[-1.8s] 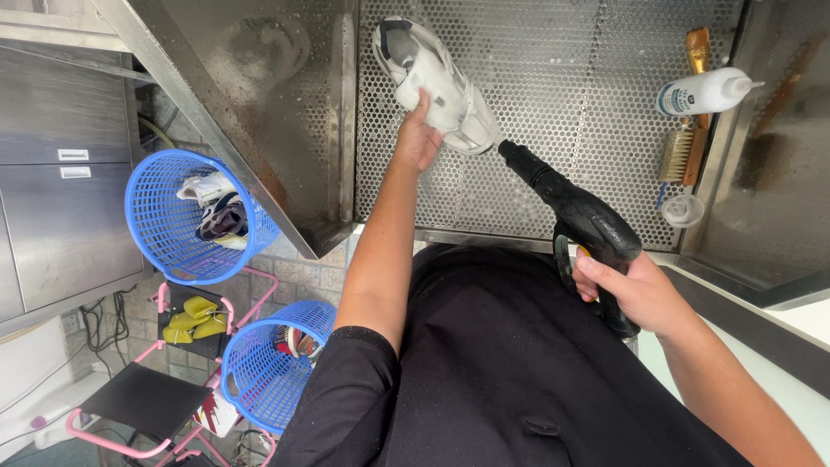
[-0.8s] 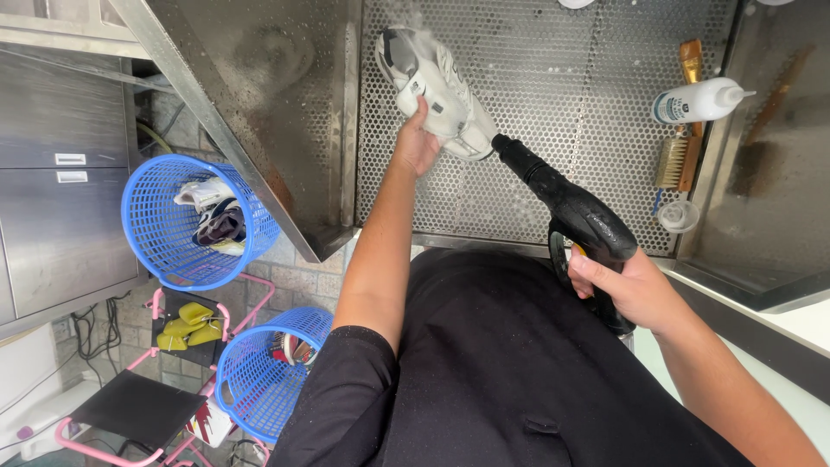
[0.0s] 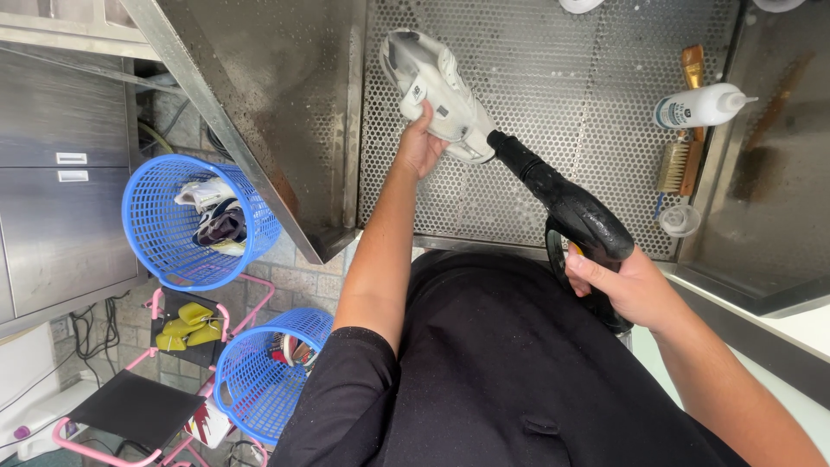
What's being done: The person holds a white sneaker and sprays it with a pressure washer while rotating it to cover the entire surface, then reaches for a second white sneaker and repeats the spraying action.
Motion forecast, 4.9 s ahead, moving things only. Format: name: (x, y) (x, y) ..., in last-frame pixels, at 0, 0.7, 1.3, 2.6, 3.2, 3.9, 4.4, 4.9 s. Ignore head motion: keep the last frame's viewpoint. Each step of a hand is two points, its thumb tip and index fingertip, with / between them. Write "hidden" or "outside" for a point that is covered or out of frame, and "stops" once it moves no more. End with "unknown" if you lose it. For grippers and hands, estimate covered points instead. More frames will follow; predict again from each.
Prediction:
black pressure washer gun: (581, 218) (584, 212) (584, 234) (577, 233) (601, 231) (600, 242) (589, 236) (588, 194)
white sneaker: (440, 97) (439, 98) (439, 98) (442, 96) (447, 96) (468, 112) (497, 117) (477, 171)
left hand: (425, 100)/(443, 100) (426, 98)/(444, 98) (414, 95)/(441, 96) (385, 95)/(430, 94) (461, 110)/(453, 93) (472, 115)/(466, 105) (504, 158)/(493, 125) (512, 167)/(506, 157)
right hand: (569, 260)/(569, 260) (576, 259)/(570, 253) (574, 274)/(579, 273) (563, 276)/(571, 276) (585, 271)/(582, 263) (580, 276)/(582, 277) (588, 277)/(590, 270) (581, 220)/(581, 223)

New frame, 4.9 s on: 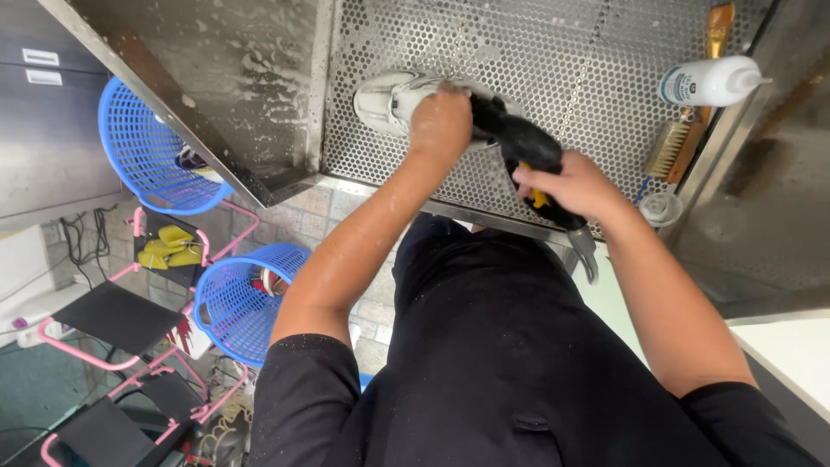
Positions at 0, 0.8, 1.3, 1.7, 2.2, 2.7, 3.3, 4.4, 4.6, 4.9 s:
black pressure washer gun: (529, 147) (509, 121) (506, 116) (537, 121) (540, 125) (545, 135) (523, 110) stops
white sneaker: (425, 106) (429, 91) (426, 83) (428, 83) (425, 79) (439, 89) (431, 82) (441, 86) stops
left hand: (465, 107)/(460, 94) (466, 125)/(465, 71) (464, 120)/(476, 61) (458, 131)/(477, 57) (458, 126)/(479, 63) (433, 92)/(466, 93) (468, 109)/(478, 78) (477, 123)/(482, 65) stops
right hand: (515, 174)/(519, 178) (493, 143)/(506, 154) (490, 134)/(502, 150) (517, 140)/(529, 154) (513, 143)/(521, 148) (519, 157)/(540, 172) (505, 116)/(509, 141) (501, 125)/(520, 141) (502, 135)/(518, 144) (506, 139)/(522, 148)

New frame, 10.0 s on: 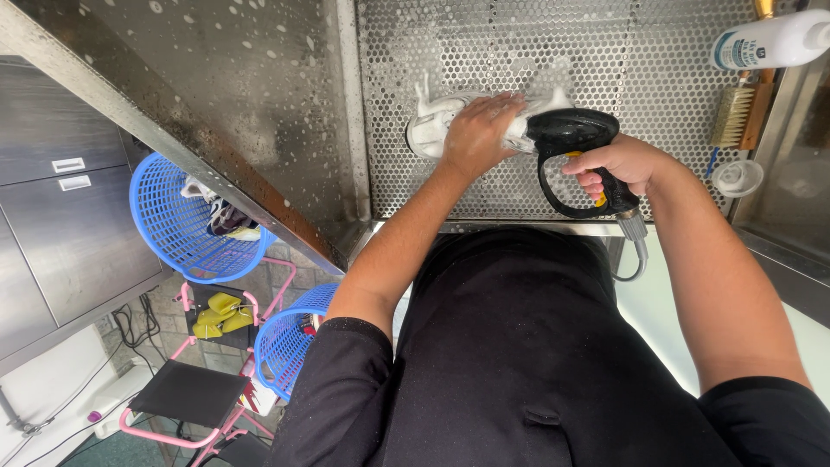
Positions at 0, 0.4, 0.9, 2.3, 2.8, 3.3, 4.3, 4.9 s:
black pressure washer gun: (573, 135) (573, 135) (572, 135) (711, 143) (710, 146) (705, 164) (682, 193) (678, 279)
white sneaker: (481, 126) (480, 126) (479, 125) (518, 84) (447, 73) (374, 86) stops
white sneaker: hidden hidden hidden hidden hidden hidden (562, 7) (514, 82)
left hand: (526, 155)/(522, 101) (528, 156)/(521, 102) (530, 157)/(520, 102) (509, 69)/(541, 87) (479, 90)/(430, 81) (490, 70)/(437, 32) (558, 90)/(543, 78) (524, 93)/(515, 89)
right hand: (566, 169)/(585, 172) (566, 170)/(586, 171) (564, 171)/(587, 174) (683, 174)/(686, 164) (688, 171)/(687, 163) (686, 188)/(685, 176) (664, 236)/(664, 214) (666, 315)/(650, 307)

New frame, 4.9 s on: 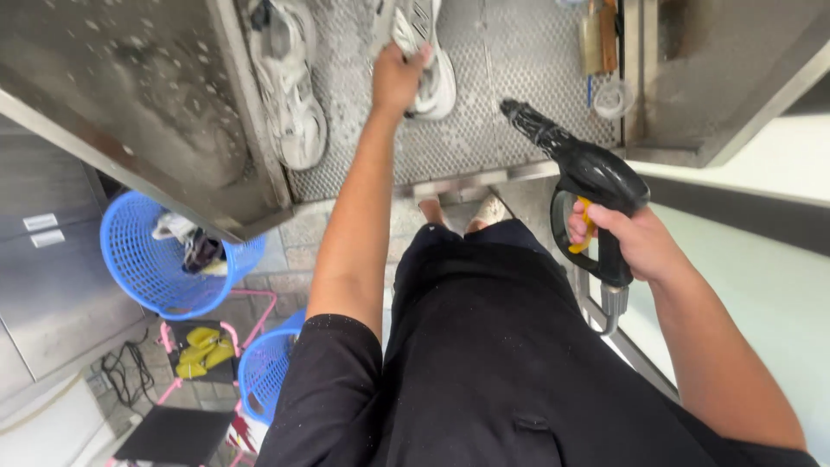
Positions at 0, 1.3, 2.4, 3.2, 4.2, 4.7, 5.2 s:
black pressure washer gun: (593, 175) (573, 211) (575, 198) (611, 205) (610, 196) (605, 193) (615, 195)
white sneaker: (418, 45) (418, 71) (420, 70) (433, 53) (431, 49) (420, 55) (424, 71)
left hand: (428, 52)/(422, 53) (411, 70)/(423, 86) (415, 78)/(427, 87) (463, 96)/(440, 56) (465, 100)/(457, 81) (455, 86)/(438, 69) (434, 96)/(431, 76)
right hand: (590, 212)/(577, 212) (568, 245)/(567, 246) (564, 238)/(567, 241) (603, 243)/(600, 242) (595, 242)/(596, 245) (592, 234)/(589, 229) (610, 234)/(601, 234)

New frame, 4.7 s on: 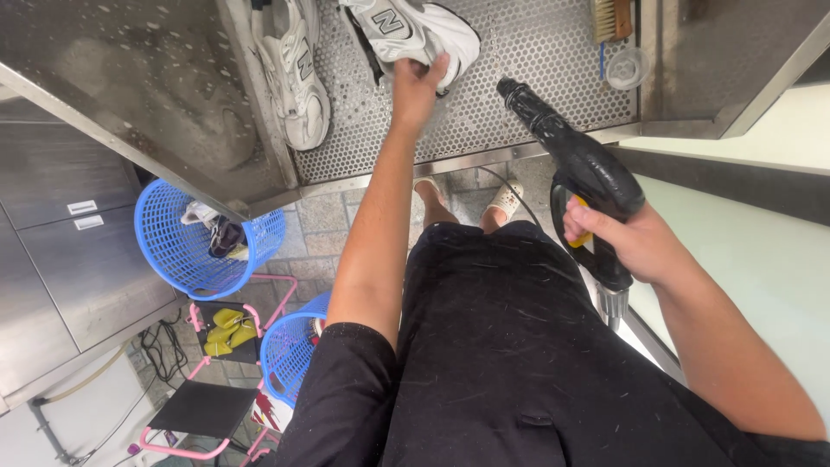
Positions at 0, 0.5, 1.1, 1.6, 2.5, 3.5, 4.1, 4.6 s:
black pressure washer gun: (590, 170) (600, 172) (629, 167) (620, 164) (614, 149) (612, 139) (599, 151) (617, 134)
white sneaker: (409, 29) (412, 45) (436, 29) (438, 26) (439, 31) stops
left hand: (445, 61)/(428, 43) (423, 72)/(420, 50) (422, 29)/(421, 9) (420, 32)/(419, 12) (423, 39)/(424, 21) (436, 51)/(425, 18) (436, 52)/(425, 18) (428, 56)/(426, 19)
right hand: (575, 214)/(573, 209) (593, 214)/(585, 214) (611, 208)/(606, 212) (603, 203)/(600, 210) (595, 189)/(593, 195) (592, 180)/(592, 187) (580, 190)/(582, 196) (596, 181)/(590, 181)

